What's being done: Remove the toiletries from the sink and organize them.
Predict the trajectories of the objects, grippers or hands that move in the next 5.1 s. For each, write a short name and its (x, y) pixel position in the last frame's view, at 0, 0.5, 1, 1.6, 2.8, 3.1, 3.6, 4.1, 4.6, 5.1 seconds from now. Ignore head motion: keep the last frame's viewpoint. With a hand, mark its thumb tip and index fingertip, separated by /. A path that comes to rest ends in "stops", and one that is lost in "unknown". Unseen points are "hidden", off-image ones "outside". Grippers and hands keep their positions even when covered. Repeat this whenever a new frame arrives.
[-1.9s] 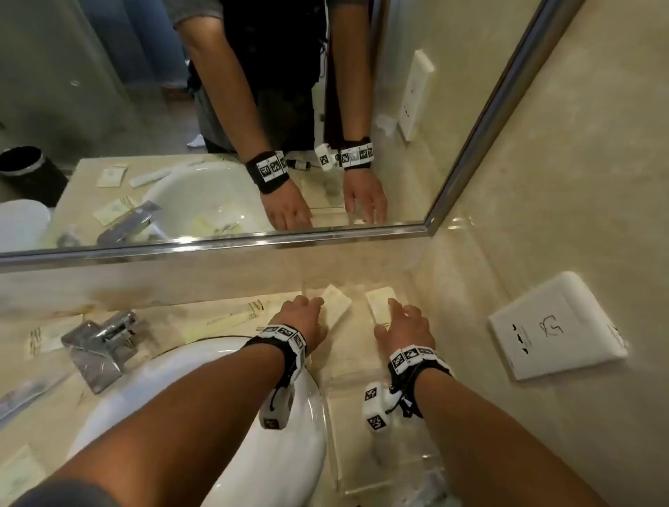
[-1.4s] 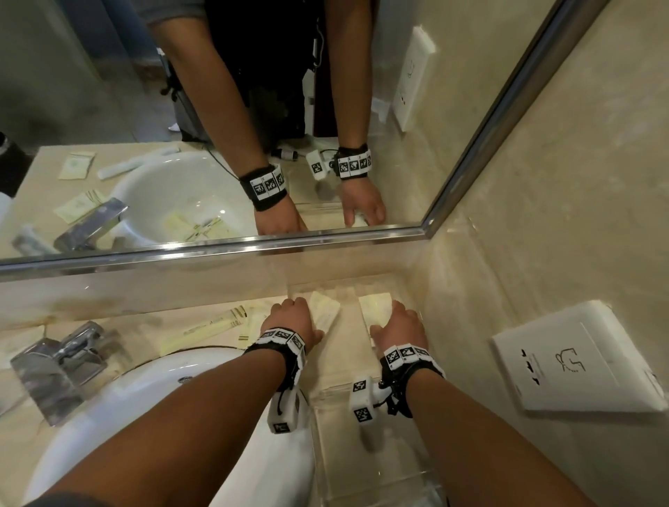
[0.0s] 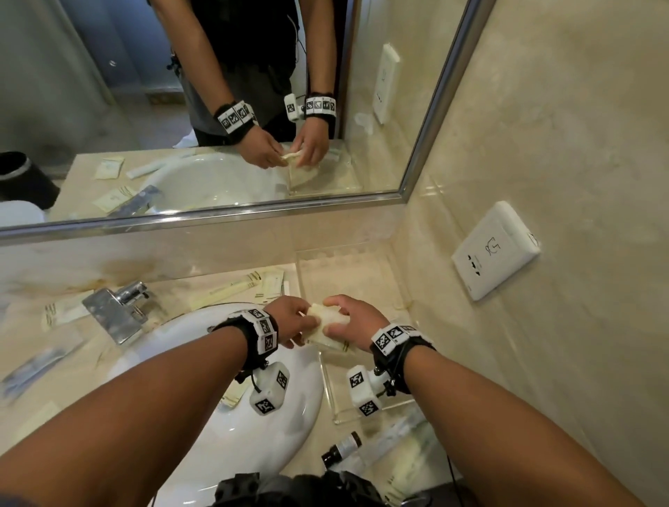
cream toiletry sachet: (325, 325) (343, 345) (346, 366) (353, 352) stops
cream toiletry sachet: (330, 327) (346, 347) (349, 368) (355, 353) hidden hidden hidden hidden hidden hidden
small bunch of cream and white sachets: (271, 284) (271, 284) (271, 284) (271, 284) (271, 284) (271, 284) (265, 283) (271, 277) (246, 289) (242, 295)
left hand: (317, 319)/(313, 324) (323, 353)/(326, 333) (328, 372)/(329, 354) (336, 368)/(338, 354) (232, 327)/(231, 306) (223, 324)/(224, 303) (228, 314)/(230, 298) (228, 313)/(230, 299) (244, 303)/(229, 257) (239, 305)/(228, 302)
right hand: (324, 329)/(325, 298) (354, 343)/(355, 339) (356, 359)/(365, 344) (358, 369)/(359, 351) (258, 321)/(259, 305) (261, 311)/(268, 293) (259, 295)/(269, 267) (272, 286)/(278, 262) (244, 297)/(237, 287) (243, 299)/(245, 297)

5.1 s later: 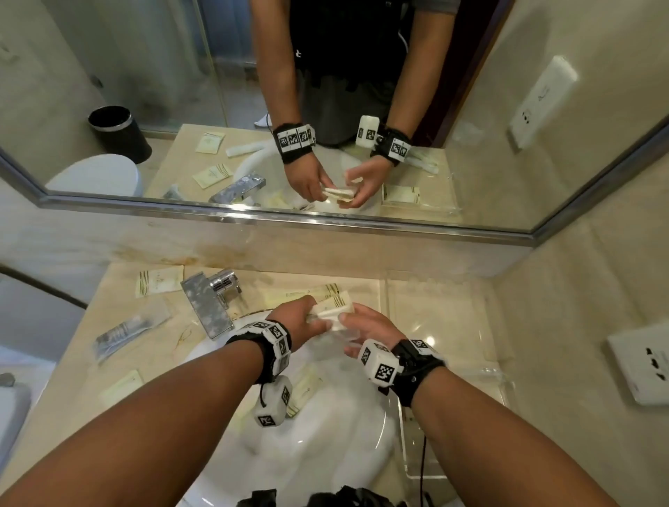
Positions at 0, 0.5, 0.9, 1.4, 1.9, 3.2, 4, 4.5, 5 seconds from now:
small bunch of cream and white sachets: (332, 310) (327, 336) (332, 359) (395, 406) (446, 418) (435, 395) (432, 392) (430, 397) (425, 392)
left hand: (330, 323)/(317, 314) (318, 352)/(308, 356) (313, 379)/(323, 369) (393, 453)/(384, 395) (435, 446)/(429, 403) (415, 419)/(424, 403) (410, 419)/(417, 407) (417, 411)/(417, 404) (408, 402)/(410, 394)
right hand: (338, 320)/(336, 315) (329, 342)/(336, 347) (330, 365)/(335, 339) (406, 412)/(395, 380) (453, 419)/(456, 394) (435, 422)/(442, 388) (436, 420)/(441, 398) (436, 416)/(435, 378) (444, 416)/(437, 373)

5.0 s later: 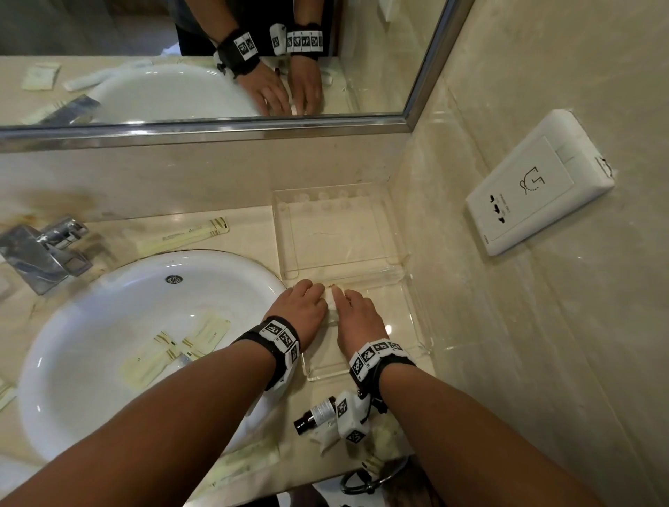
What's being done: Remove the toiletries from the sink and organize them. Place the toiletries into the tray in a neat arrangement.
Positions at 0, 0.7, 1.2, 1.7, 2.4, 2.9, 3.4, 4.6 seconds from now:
cream sachet with gold stripes: (148, 360) (148, 360) (148, 360) (135, 355) (153, 350) (152, 352) (120, 343) outside
cream sachet with gold stripes: (207, 336) (207, 336) (207, 336) (196, 338) (204, 356) (166, 352) (142, 336) outside
left hand: (308, 319)/(311, 311) (291, 337)/(296, 318) (149, 353)/(153, 329) (127, 383)/(136, 364) (146, 399)/(165, 364) (146, 395)/(153, 389) (127, 368)/(130, 354) outside
right hand: (347, 323)/(336, 285) (338, 330)/(328, 282) (218, 331)/(207, 306) (197, 361)/(188, 337) (213, 344)/(213, 335) (164, 359)/(171, 355) (142, 354)/(146, 346) outside

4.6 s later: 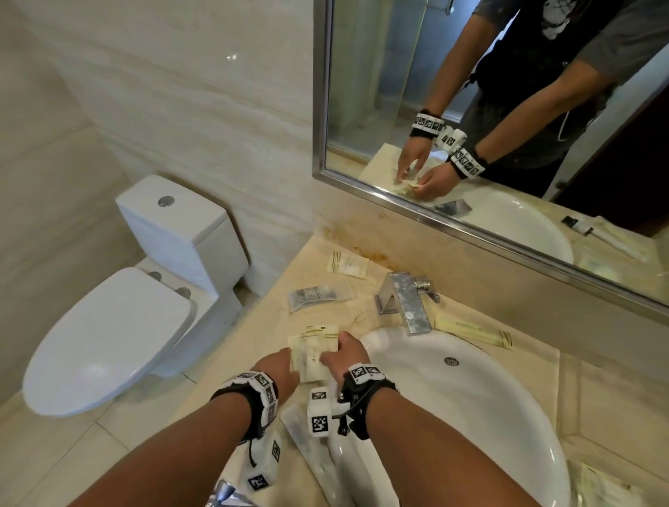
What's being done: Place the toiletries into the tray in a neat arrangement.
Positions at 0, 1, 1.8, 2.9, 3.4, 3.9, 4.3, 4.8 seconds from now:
cream sachet with gold stripes: (315, 354) (302, 343) (304, 359) (583, 483) outside outside outside outside
cream sachet with gold stripes: (318, 351) (304, 346) (305, 361) (554, 465) outside outside outside outside
cream sachet with logo and stripes: (300, 350) (302, 349) (303, 364) (541, 459) outside outside outside outside
left hand: (298, 366)/(287, 346) (297, 352)/(301, 322) (295, 364)/(294, 352) (536, 492)/(551, 425) outside/(603, 499) outside outside outside
right hand: (322, 356)/(326, 348) (312, 355)/(312, 334) (322, 373)/(315, 353) (576, 481)/(569, 446) outside outside outside outside

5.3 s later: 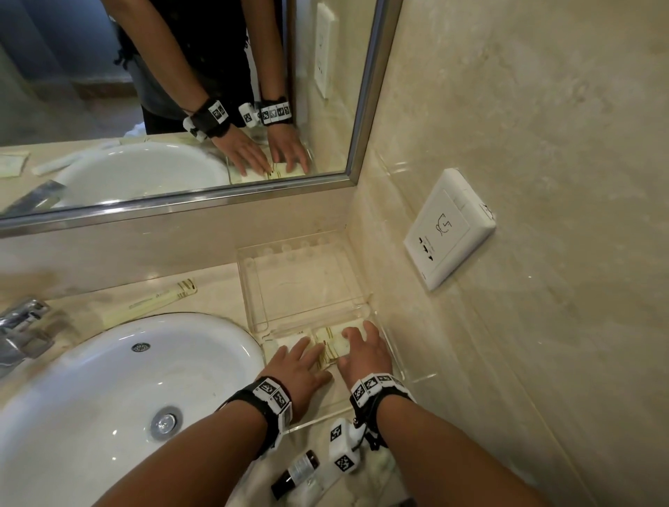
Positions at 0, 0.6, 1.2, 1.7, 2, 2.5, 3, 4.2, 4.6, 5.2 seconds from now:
left hand: (302, 393)/(332, 369) (259, 391)/(276, 353) (26, 481)/(34, 427) outside outside outside outside outside outside outside
right hand: (344, 358)/(344, 331) (314, 359)/(316, 322) (115, 423)/(105, 386) outside outside outside outside outside outside outside

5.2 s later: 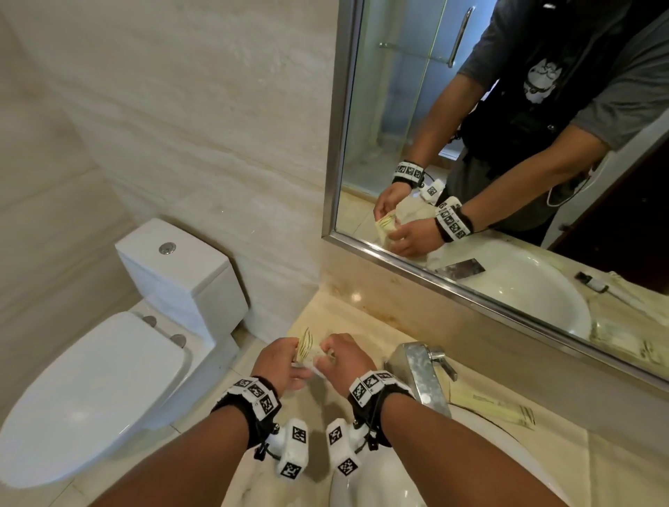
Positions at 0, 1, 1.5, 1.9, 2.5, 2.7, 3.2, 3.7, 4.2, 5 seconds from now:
cream sachet with green logo: (303, 350) (304, 429) (304, 431) (323, 428) (462, 495) outside outside outside outside outside
cream sachet with white centre: (313, 359) (308, 426) (308, 430) (326, 423) (452, 482) outside outside outside outside outside
left hand: (295, 345)/(307, 348) (292, 429)/(288, 416) (296, 431)/(288, 424) (310, 424)/(300, 425) (434, 472)/(445, 462) outside outside outside outside outside
right hand: (318, 357)/(321, 351) (328, 429)/(313, 413) (326, 435)/(311, 418) (341, 430)/(332, 410) (477, 487)/(457, 457) outside/(528, 502) outside outside outside outside

